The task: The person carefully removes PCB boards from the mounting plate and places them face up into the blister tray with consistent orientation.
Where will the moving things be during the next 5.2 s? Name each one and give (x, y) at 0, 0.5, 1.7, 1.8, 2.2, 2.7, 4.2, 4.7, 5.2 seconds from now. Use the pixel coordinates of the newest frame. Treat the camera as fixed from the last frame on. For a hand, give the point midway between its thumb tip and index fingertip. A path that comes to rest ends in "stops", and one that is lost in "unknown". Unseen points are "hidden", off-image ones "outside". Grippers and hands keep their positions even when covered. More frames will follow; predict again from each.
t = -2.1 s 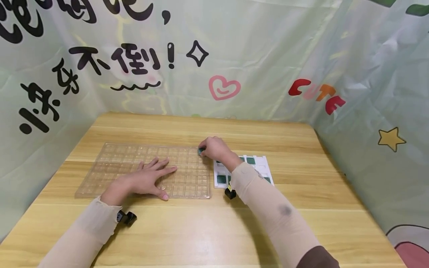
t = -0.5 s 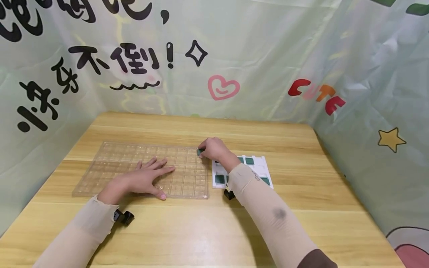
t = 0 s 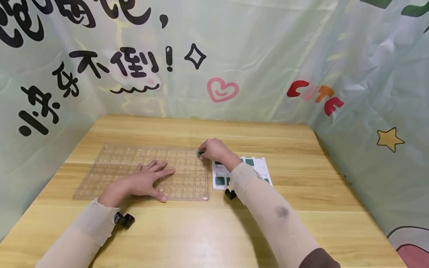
right hand: (201, 155) (205, 151) (233, 155) (235, 157) (244, 161) (254, 168) (266, 184) stops

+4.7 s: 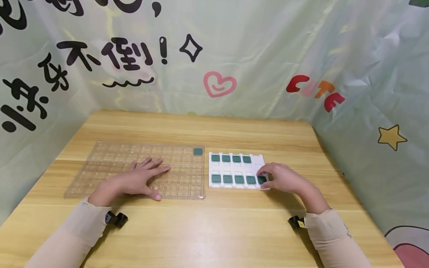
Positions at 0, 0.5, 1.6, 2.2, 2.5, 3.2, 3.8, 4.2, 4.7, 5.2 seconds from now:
small green PCB board: (262, 179) (262, 180) (263, 177) (263, 172) (257, 169) (238, 162) (225, 156) (216, 151) (208, 148) (201, 148)
right hand: (263, 183) (264, 182) (265, 179) (265, 174) (258, 172) (240, 165) (225, 159) (216, 154) (208, 151) (201, 149)

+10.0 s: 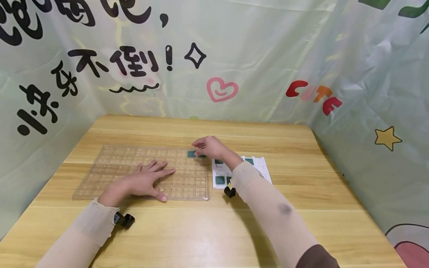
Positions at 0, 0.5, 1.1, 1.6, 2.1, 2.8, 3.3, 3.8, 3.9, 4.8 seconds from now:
right hand: (196, 149) (203, 148) (214, 148) (223, 148) (233, 149) (246, 153) (250, 157) (251, 159) stops

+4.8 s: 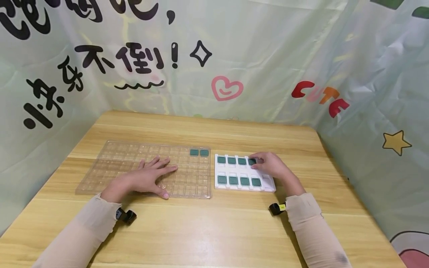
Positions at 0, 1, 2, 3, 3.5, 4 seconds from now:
small green PCB board: (252, 161) (252, 161) (251, 158) (227, 154) (217, 154) (208, 154)
right hand: (254, 162) (254, 162) (252, 159) (227, 155) (217, 155) (209, 156)

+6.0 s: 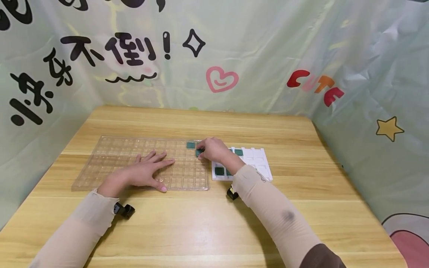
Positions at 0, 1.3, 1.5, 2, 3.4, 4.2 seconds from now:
right hand: (199, 154) (200, 156) (201, 151) (209, 148) (239, 158) (250, 165)

